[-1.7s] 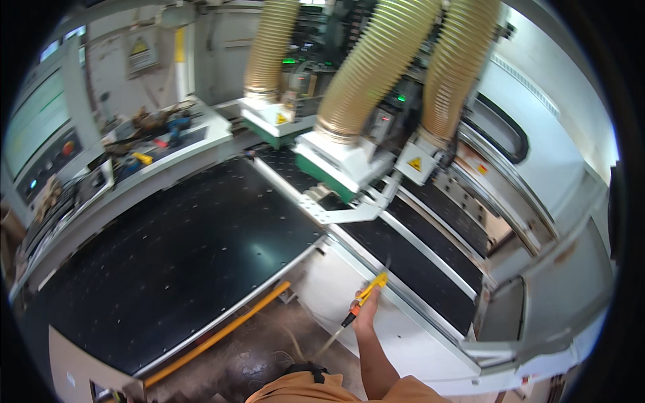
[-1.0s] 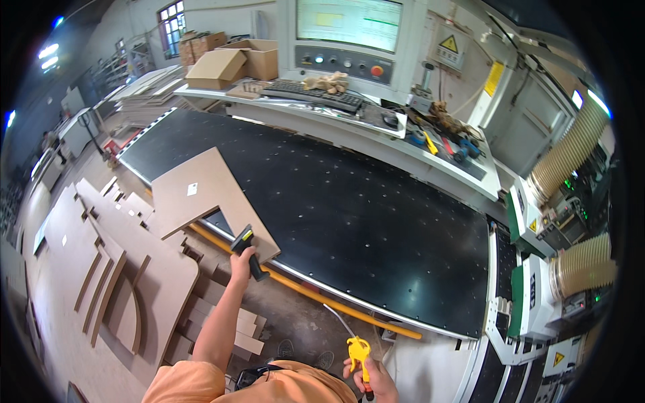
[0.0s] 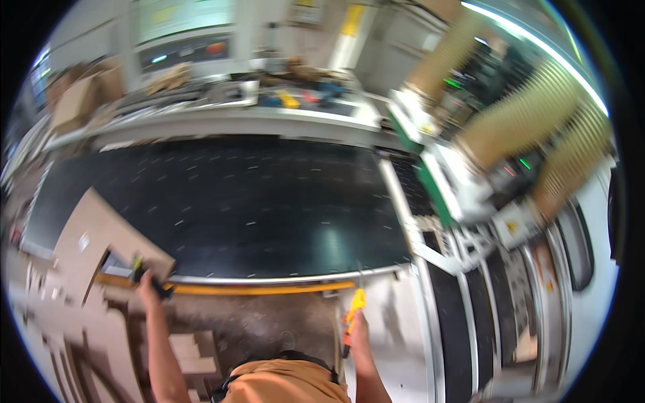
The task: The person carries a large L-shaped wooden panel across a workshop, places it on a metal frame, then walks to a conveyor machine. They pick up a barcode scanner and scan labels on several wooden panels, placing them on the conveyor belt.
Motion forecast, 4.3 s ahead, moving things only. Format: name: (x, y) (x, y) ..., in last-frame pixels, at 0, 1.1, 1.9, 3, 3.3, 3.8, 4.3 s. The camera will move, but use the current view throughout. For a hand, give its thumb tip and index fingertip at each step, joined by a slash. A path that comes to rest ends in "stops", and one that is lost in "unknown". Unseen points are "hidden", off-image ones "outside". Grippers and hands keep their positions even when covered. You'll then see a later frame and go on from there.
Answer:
yellow air blow gun: (357, 304) (408, 293) (414, 261) (439, 226) (440, 216) (436, 218) (437, 229)
black barcode scanner: (146, 278) (142, 277) (124, 277) (130, 262) (129, 267) (136, 272) (143, 277)
smaller L-shaped wooden panel: (96, 240) (101, 238) (100, 240) (108, 231) (105, 236) (106, 235) (94, 233)
left hand: (147, 269)/(151, 273) (146, 271)/(147, 273) (126, 270)/(129, 269) (138, 268)/(140, 264) (139, 271)/(139, 268) (136, 272)/(139, 272) (147, 275)/(147, 277)
right hand: (360, 309)/(345, 316) (417, 292)/(403, 293) (411, 268)/(398, 267) (435, 225)/(432, 239) (437, 214)/(437, 228) (433, 217)/(433, 230) (433, 227)/(431, 240)

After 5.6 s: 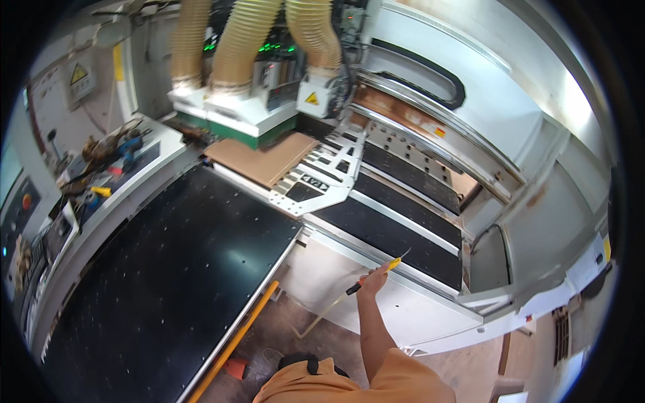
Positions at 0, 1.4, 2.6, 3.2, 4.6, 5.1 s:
yellow air blow gun: (388, 267) (246, 322) stops
black barcode scanner: hidden outside (143, 399) outside outside outside
smaller L-shaped wooden panel: hidden outside outside (112, 344) (155, 214) (157, 216)
large L-shaped grooved wooden panel: (264, 159) (157, 246) (124, 349) outside (125, 385) (132, 388)
left hand: outside outside (141, 394)/(148, 393) outside outside outside
right hand: (389, 264)/(375, 267) (166, 267)/(159, 250) (143, 364)/(145, 366) (171, 250)/(171, 254) (174, 271)/(164, 246) (173, 269)/(164, 245)

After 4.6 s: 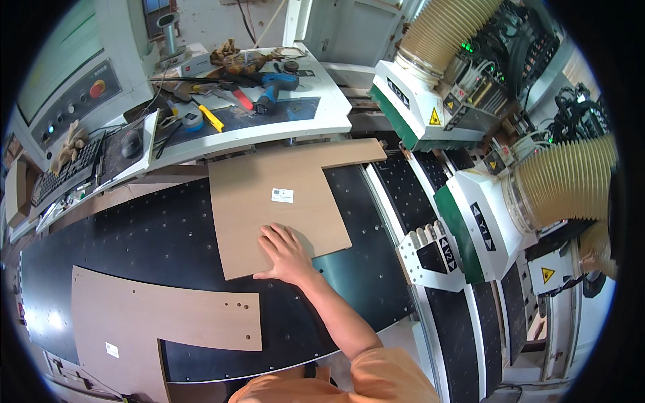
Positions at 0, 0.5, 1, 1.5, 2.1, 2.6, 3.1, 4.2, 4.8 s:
black barcode scanner: (136, 399) outside outside outside outside outside outside outside outside
smaller L-shaped wooden panel: (280, 205) (281, 206) (271, 215) (271, 215) hidden hidden hidden hidden hidden
large L-shaped grooved wooden panel: (126, 327) (132, 336) (154, 357) (209, 392) outside outside outside outside outside
left hand: (136, 395)/(142, 392) outside outside outside outside outside outside outside outside
right hand: (260, 277)/(265, 242) (261, 271)/(266, 237) (282, 339)/(284, 317) (354, 358)/(358, 356) outside outside outside outside outside

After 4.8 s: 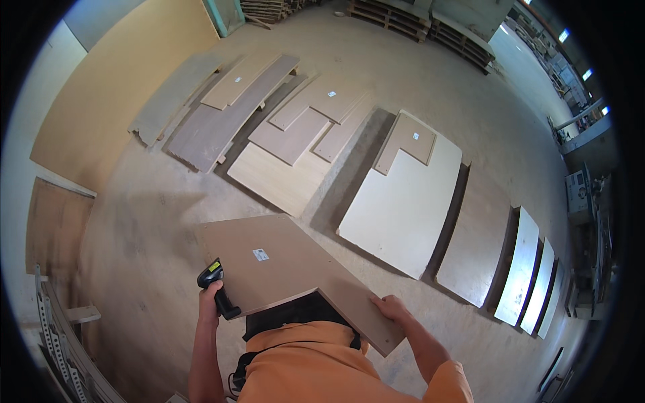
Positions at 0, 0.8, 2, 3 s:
black barcode scanner: (215, 284) (247, 145) (216, 194) (216, 182)
large L-shaped grooved wooden panel: (272, 260) (298, 144) (282, 169) (280, 216)
left hand: (219, 282)/(224, 284) (249, 147)/(248, 153) (216, 198)/(222, 198) (216, 185)/(211, 186)
right hand: (373, 297)/(380, 309) (313, 205)/(309, 221) (276, 208)/(270, 211) (244, 228)/(241, 230)

